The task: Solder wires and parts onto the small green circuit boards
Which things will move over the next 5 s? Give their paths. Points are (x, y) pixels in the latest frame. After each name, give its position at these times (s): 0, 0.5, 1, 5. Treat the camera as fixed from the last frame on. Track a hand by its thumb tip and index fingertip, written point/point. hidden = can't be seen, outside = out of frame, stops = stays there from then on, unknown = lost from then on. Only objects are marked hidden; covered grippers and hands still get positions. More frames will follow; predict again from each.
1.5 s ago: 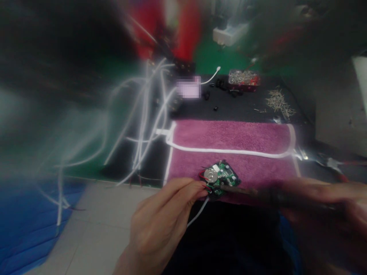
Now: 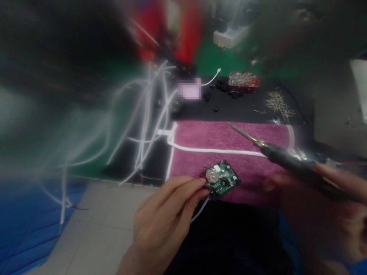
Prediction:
black-handled soldering iron: (272, 185) (252, 174) (250, 174) hidden
left hand: (196, 192)/(204, 186) (207, 196)/(209, 191) (200, 197)/(207, 191) (207, 196)/(210, 195)

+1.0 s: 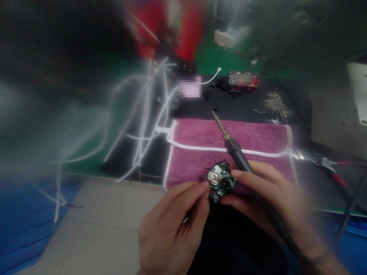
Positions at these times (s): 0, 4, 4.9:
black-handled soldering iron: (249, 172) hidden (243, 165)

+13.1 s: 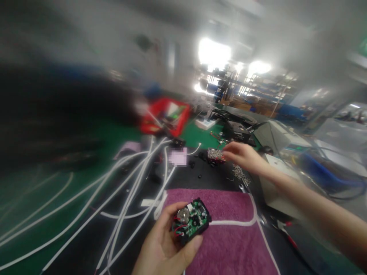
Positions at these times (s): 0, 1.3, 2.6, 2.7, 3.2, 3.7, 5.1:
green circuit board in black housing with white cable: (191, 221) (191, 230) (188, 228) (185, 227) (186, 229) (190, 231) (196, 234)
left hand: (202, 231)/(188, 208) (201, 243)/(189, 200) (199, 232)/(189, 205) (195, 232)/(184, 204) (197, 233)/(185, 204) (204, 233)/(191, 207) (211, 247)/(199, 206)
right hand: (223, 153)/(224, 151) (212, 243)/(208, 236) (217, 228)/(222, 227) (232, 217)/(233, 217) (248, 174)/(251, 169) unknown

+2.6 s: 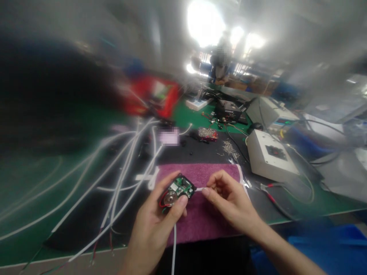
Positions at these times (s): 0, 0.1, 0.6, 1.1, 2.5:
green circuit board in black housing with white cable: (177, 192) (175, 193) (176, 194) (179, 195) (185, 197)
left hand: (186, 194)/(178, 176) (183, 195)/(174, 175) (185, 196)/(175, 177) (191, 195)/(181, 178) (198, 206)/(187, 176)
right hand: (202, 190)/(208, 190) (217, 181)/(218, 182) (236, 149)/(240, 145) unknown

